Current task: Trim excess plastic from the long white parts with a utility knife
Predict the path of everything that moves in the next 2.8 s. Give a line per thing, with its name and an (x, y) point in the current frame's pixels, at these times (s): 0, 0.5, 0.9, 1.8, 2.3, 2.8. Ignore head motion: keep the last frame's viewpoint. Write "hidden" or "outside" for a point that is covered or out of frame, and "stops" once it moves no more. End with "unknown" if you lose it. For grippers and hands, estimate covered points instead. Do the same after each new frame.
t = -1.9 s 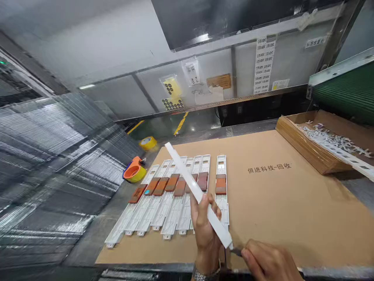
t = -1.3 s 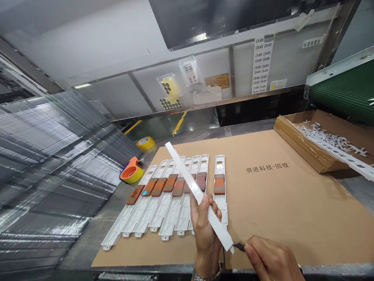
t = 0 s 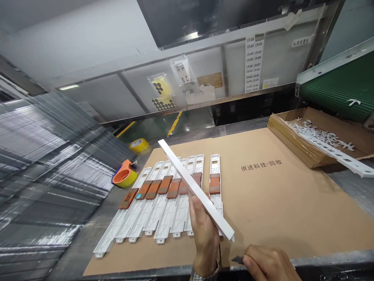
long white plastic part: (190, 199) (185, 202) (174, 204) (175, 203) (171, 206) (176, 206)
slim silver utility knife: (252, 245) (268, 243) (256, 235) (255, 233) (269, 233) (273, 227)

